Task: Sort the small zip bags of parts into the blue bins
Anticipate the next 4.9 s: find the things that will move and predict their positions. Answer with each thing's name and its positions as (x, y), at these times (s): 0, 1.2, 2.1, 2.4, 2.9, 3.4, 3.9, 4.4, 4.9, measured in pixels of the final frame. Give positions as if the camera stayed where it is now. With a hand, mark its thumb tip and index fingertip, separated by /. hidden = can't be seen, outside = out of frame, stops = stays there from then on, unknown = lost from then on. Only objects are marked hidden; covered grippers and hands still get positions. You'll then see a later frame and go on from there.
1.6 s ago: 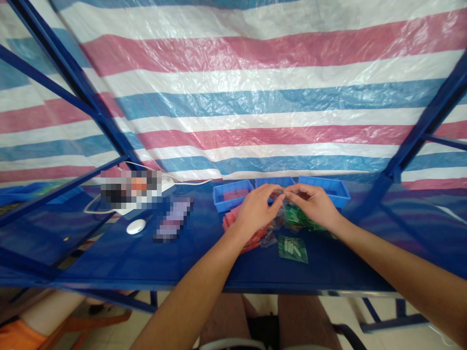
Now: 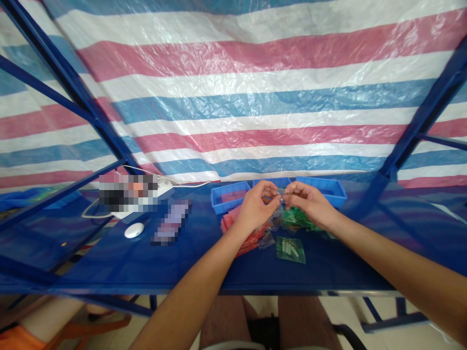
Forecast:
small clear zip bag of parts: (281, 198) (281, 200) (282, 198) (282, 198) (280, 194) (281, 196) (304, 181) hidden hidden
left hand: (279, 198)/(277, 190) (280, 198)/(281, 194) (282, 198)/(284, 195) (282, 194)/(280, 194) (280, 197)/(280, 196) (282, 201)/(282, 201) (278, 193)/(279, 195) (290, 228)/(289, 210) (281, 212)/(287, 210)
right hand: (284, 198)/(288, 195) (286, 198)/(286, 196) (288, 198)/(285, 199) (286, 198)/(284, 196) (285, 195)/(286, 190) (284, 197)/(282, 190) (309, 178)/(304, 176) (305, 180)/(303, 171) (297, 185)/(295, 174)

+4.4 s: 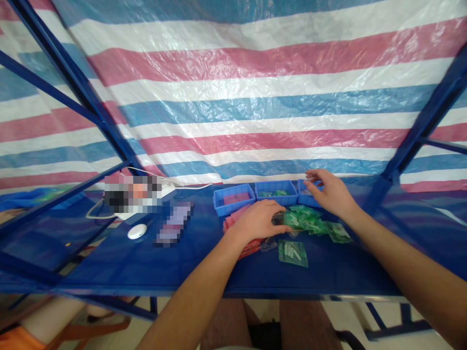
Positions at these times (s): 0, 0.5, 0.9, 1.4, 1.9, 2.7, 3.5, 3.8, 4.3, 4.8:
small clear zip bag of parts: hidden (276, 215) (278, 212) (280, 204) (280, 206) (283, 198) stops
left hand: (293, 231)/(291, 212) (284, 214)/(290, 213) (287, 210)/(286, 202) (283, 199)/(281, 192) (282, 197)/(279, 192) (287, 205)/(285, 194) (282, 210)/(282, 197) (286, 211)/(281, 196) (284, 213)/(282, 199) (282, 213)/(282, 199)
right hand: (307, 182)/(306, 174) (299, 188)/(297, 176) (298, 189)/(295, 178) (289, 199)/(286, 192) (287, 201)/(286, 199) (287, 202)/(289, 197) (285, 207)/(286, 198) (284, 208)/(286, 199) (283, 208)/(286, 201) (285, 209)/(292, 202)

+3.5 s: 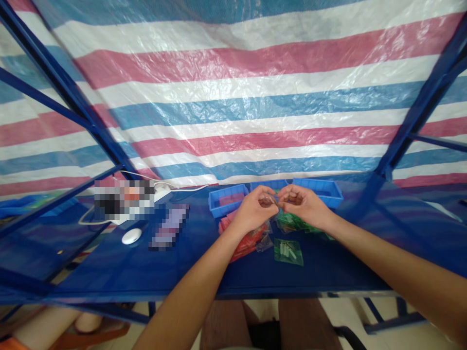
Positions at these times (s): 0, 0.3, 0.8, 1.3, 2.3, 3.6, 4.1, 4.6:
small clear zip bag of parts: (277, 200) (276, 201) (276, 202) (276, 200) (304, 189) hidden hidden hidden
left hand: (277, 210)/(276, 197) (280, 211)/(276, 196) (278, 213)/(276, 199) (277, 213)/(277, 199) (269, 215)/(278, 211) (282, 208)/(280, 194) (281, 205)/(277, 193) (284, 208)/(281, 193)
right hand: (280, 207)/(280, 198) (278, 208)/(280, 199) (277, 208)/(281, 200) (279, 209)/(286, 201) (303, 183)/(302, 186) (283, 202)/(283, 193) (283, 207)/(282, 198) (285, 211)/(284, 200)

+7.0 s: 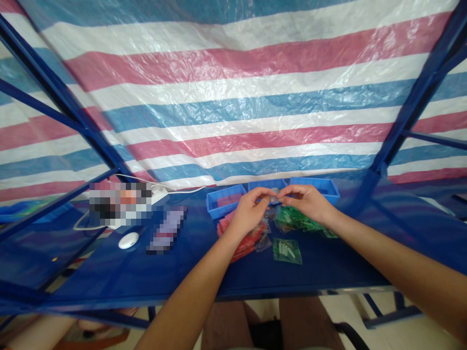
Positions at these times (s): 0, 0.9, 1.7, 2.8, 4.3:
left hand: (269, 199)/(276, 196) (279, 215)/(282, 204) (275, 202)/(276, 186) (275, 212)/(277, 198) (277, 204)/(284, 197)
right hand: (281, 200)/(278, 198) (300, 180)/(305, 184) (279, 203)/(278, 196) (279, 213)/(278, 202) (281, 204)/(282, 195)

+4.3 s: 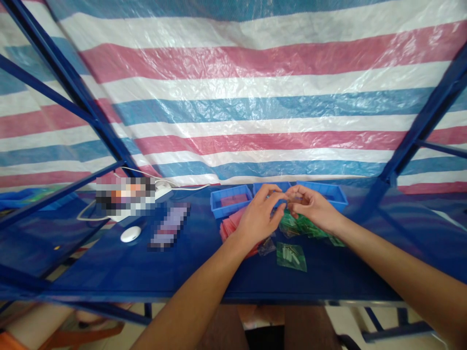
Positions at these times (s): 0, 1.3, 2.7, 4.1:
left hand: (284, 207)/(292, 201) (283, 201)/(283, 202) (280, 224)/(293, 215) (281, 204)/(281, 203)
right hand: (288, 208)/(289, 198) (288, 201)/(287, 192) (300, 192)/(300, 196) (288, 206)/(286, 199)

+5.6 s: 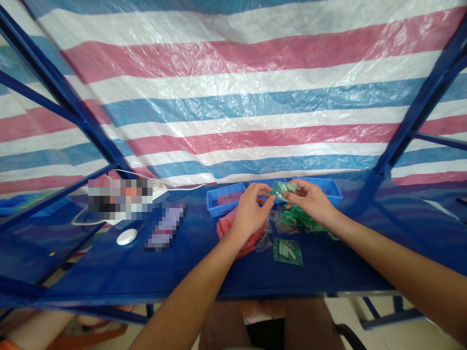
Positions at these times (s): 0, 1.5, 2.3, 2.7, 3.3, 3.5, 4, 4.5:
small green zip bag of parts: (282, 191) (273, 189) (274, 189) (270, 190) (281, 178) (280, 176) (273, 190) (273, 190)
left hand: (275, 197)/(273, 193) (273, 195)/(275, 195) (280, 200)/(276, 190) (269, 193)/(267, 182) (265, 192)/(258, 174) (269, 196)/(269, 183) (283, 219)/(284, 209) (271, 208)/(280, 203)
right hand: (283, 195)/(286, 192) (285, 190)/(282, 190) (282, 206)/(277, 191) (284, 196)/(280, 192) (288, 187)/(285, 178) (283, 198)/(279, 180) (282, 201)/(275, 196) (284, 199)/(276, 192)

